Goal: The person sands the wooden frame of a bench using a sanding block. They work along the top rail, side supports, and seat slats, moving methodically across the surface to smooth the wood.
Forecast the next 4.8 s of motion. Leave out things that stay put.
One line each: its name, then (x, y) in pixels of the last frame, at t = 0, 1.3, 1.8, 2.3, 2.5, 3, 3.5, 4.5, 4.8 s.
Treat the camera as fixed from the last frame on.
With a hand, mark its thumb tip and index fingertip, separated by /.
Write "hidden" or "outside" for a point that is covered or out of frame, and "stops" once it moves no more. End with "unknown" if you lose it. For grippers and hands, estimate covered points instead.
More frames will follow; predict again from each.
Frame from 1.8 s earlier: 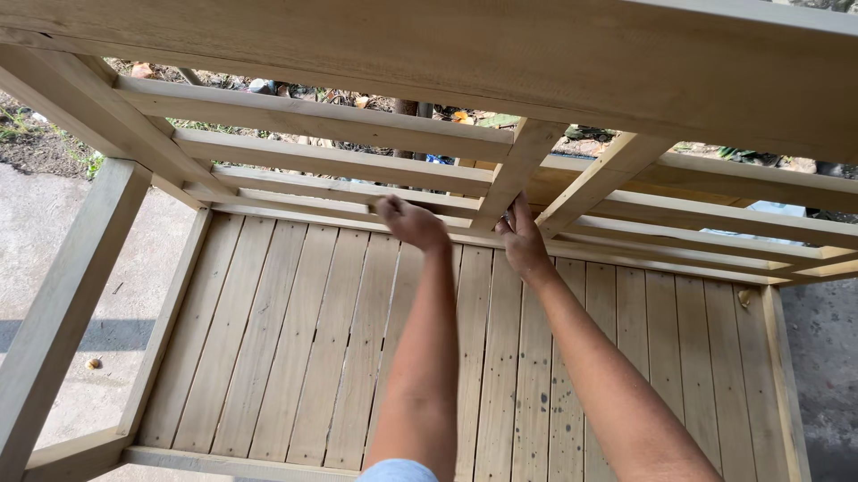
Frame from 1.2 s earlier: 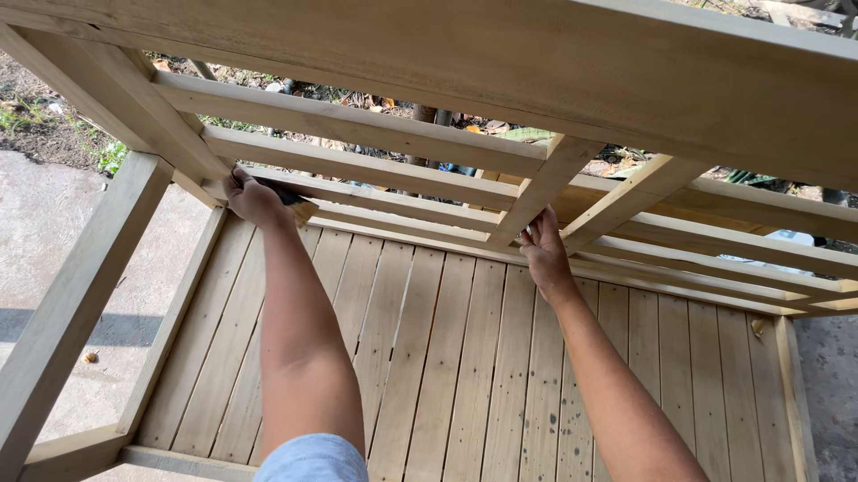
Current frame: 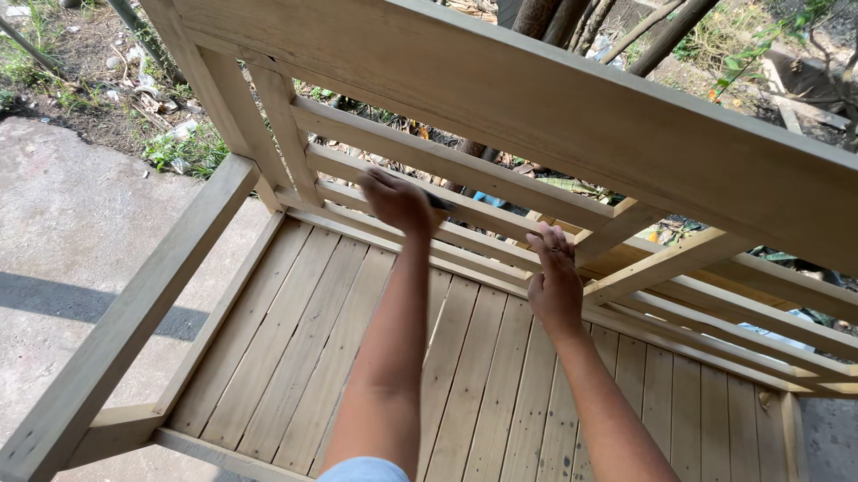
folded yellow and black sandpaper: (426, 201) (316, 126) (410, 157) (429, 169) (397, 152) (307, 243) (360, 238) (416, 256) (346, 225)
left hand: (369, 168)/(375, 169) (331, 129)/(302, 116) (419, 148)/(398, 124) (456, 162)/(435, 134) (420, 147)/(393, 121) (325, 243)/(308, 214) (342, 196)/(356, 197) (439, 236)/(427, 224) (368, 213)/(352, 207)
right hand: (545, 268)/(530, 234) (554, 207)/(559, 183) (582, 202)/(566, 186) (610, 188)/(577, 171) (604, 189)/(582, 173) (493, 276)/(502, 249) (482, 306)/(503, 265) (506, 307)/(513, 268) (491, 351)/(513, 317)

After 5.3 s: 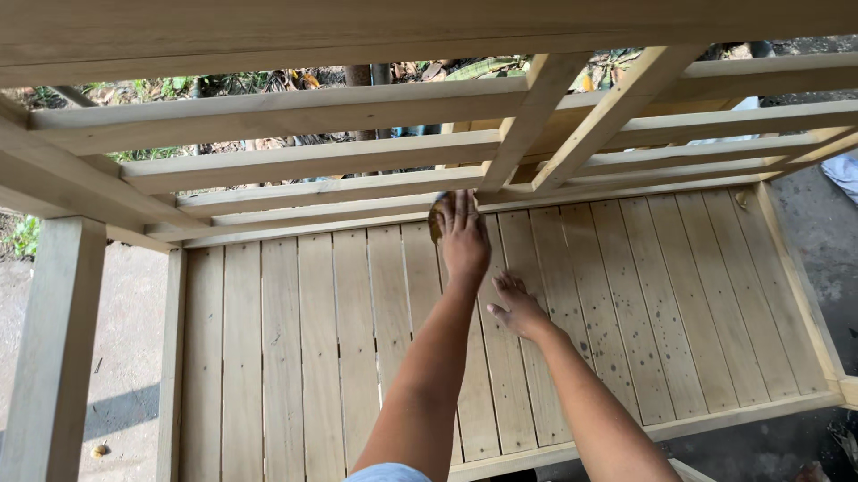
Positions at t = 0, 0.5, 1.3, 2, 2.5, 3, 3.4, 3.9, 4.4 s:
folded yellow and black sandpaper: (444, 216) (461, 215) (481, 202) (541, 210) (660, 191) (628, 200) (593, 204) (594, 205) (574, 204)
left hand: (474, 201)/(461, 174) (475, 201)/(446, 181) (503, 193)/(496, 178) (553, 229)/(574, 201) (688, 189)/(701, 171) (647, 198)/(645, 197) (607, 196)/(608, 177) (609, 200)/(604, 190) (597, 192)/(589, 180)
right hand: (480, 304)/(489, 267) (576, 276)/(591, 236) (585, 236)/(599, 178) (604, 229)/(606, 183) (717, 215)/(735, 169) (697, 216)/(707, 168) (691, 212)/(707, 162) (701, 213)/(706, 162) (736, 178)/(730, 165)

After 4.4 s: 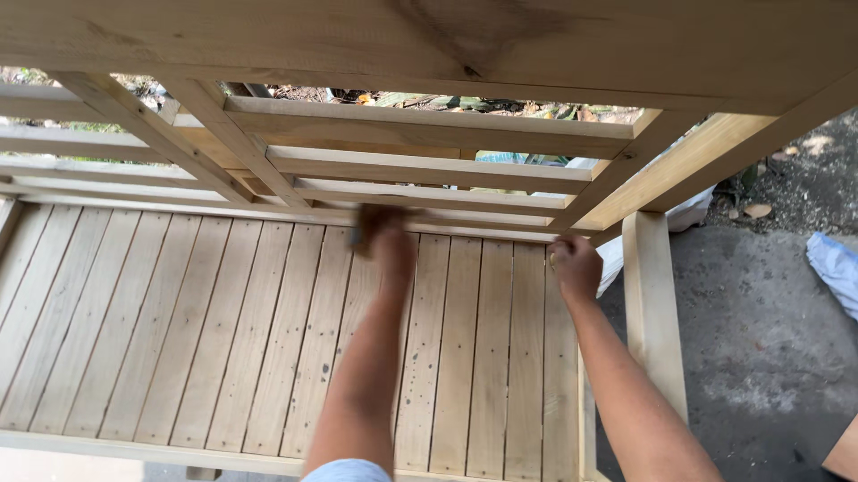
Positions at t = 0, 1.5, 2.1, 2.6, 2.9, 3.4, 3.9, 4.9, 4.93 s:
folded yellow and black sandpaper: (373, 229) (500, 228) (459, 227) (324, 212) (514, 210) (460, 210) (298, 205) (313, 220) (277, 221)
left hand: (401, 222)/(398, 208) (519, 221)/(527, 209) (489, 227)/(502, 207) (354, 194)/(344, 173) (543, 204)/(552, 183) (494, 200)/(497, 172) (342, 177)/(341, 159) (289, 203)/(299, 188) (256, 204)/(261, 184)
right hand: (547, 234)/(553, 220) (543, 240)/(560, 195) (554, 246)/(568, 199) (576, 186)/(592, 170) (583, 169)/(589, 167) (581, 167)/(588, 165) (588, 170)/(591, 169) (614, 138)/(647, 129) (620, 134)/(646, 123)

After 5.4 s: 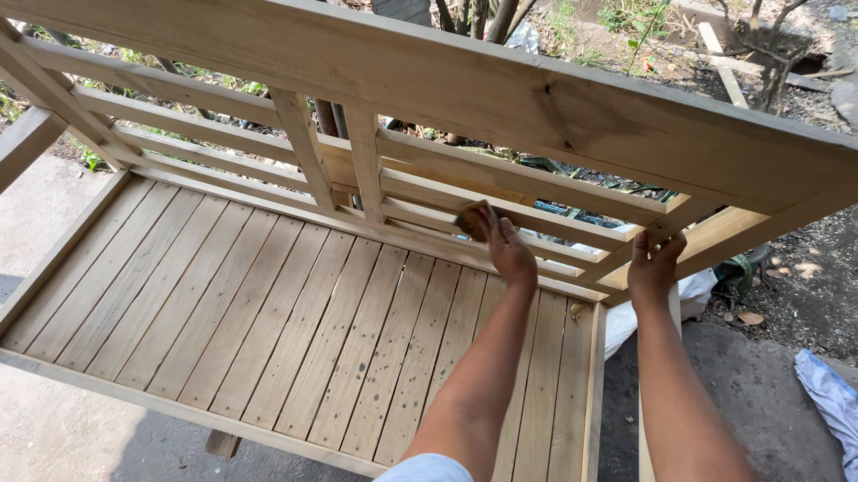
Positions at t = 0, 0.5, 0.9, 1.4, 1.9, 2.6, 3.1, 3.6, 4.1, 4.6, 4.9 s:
folded yellow and black sandpaper: (475, 221) (412, 162) (476, 175) (490, 182) (423, 169) (450, 179) (473, 182) (384, 134) (548, 187) (557, 198) (430, 167)
left hand: (485, 200)/(463, 180) (425, 140)/(397, 124) (484, 162)/(471, 135) (505, 163)/(484, 138) (442, 151)/(431, 149) (446, 158)/(439, 156) (491, 179)/(473, 151) (416, 123)/(371, 104) (540, 210)/(582, 202) (558, 216)/(587, 208) (468, 204)/(499, 189)
right hand: (638, 218)/(676, 205) (530, 208)/(541, 177) (564, 208)/(566, 174) (589, 221)/(601, 180) (585, 226)/(599, 182) (583, 230)/(598, 182) (598, 232)/(609, 188) (671, 196)/(683, 193) stops

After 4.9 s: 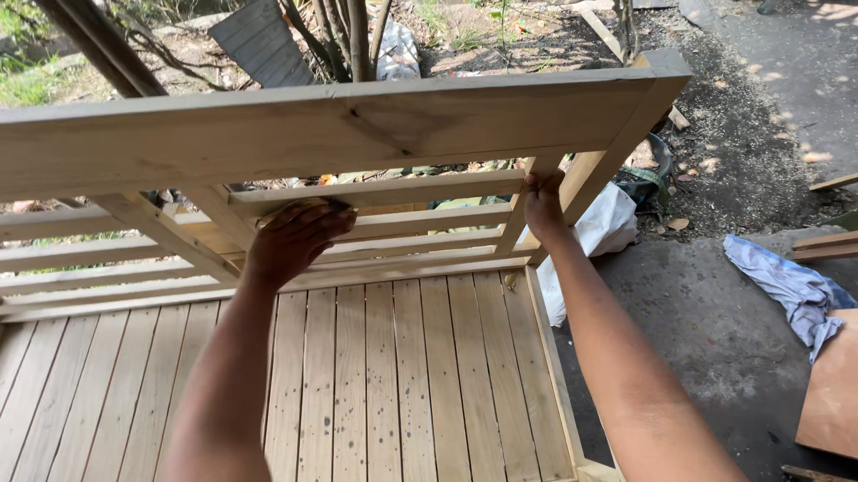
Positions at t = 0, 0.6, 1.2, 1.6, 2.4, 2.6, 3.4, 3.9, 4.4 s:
folded yellow and black sandpaper: (298, 212) (386, 186) (359, 196) (386, 189) (522, 127) (533, 91) (596, 199) (574, 216) (587, 344)
left hand: (352, 231)/(373, 208) (421, 204)/(452, 193) (406, 222)/(428, 198) (433, 222)/(457, 200) (520, 168)/(554, 145) (555, 118)/(570, 83) (600, 214)/(619, 185) (582, 247)/(593, 233) (625, 393)/(608, 344)
right hand: (524, 157)/(538, 154) (549, 162)/(536, 150) (567, 167)/(528, 158) (576, 165)/(524, 161) (646, 174)/(634, 165) (655, 125)/(645, 96) (587, 275)/(567, 276) (599, 285)/(566, 291) (642, 332)/(594, 327)

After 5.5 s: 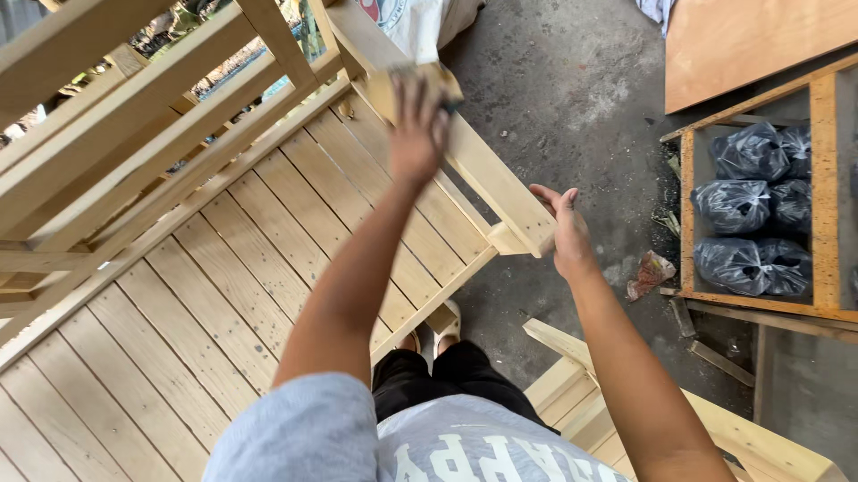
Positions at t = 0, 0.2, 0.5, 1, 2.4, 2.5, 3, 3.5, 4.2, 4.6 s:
folded yellow and black sandpaper: (413, 92) (523, 222) (434, 130) (420, 123) (343, 47) (352, 53) (379, 254) (374, 228) (310, 154) (315, 157)
left hand: (455, 119)/(453, 93) (561, 249)/(551, 210) (486, 145)/(437, 129) (471, 133)/(418, 122) (365, 32)/(357, 34) (377, 56)/(383, 60) (395, 268)/(392, 239) (392, 228)/(388, 201) (345, 180)/(334, 159) (348, 185)/(342, 168)
right hand: (576, 189)/(535, 188) (579, 189)/(537, 197) (563, 183)/(521, 186) (527, 180)/(512, 174) (454, 121)/(462, 107) (455, 119)/(462, 103) (405, 222)/(410, 192) (420, 226)/(423, 201) stops

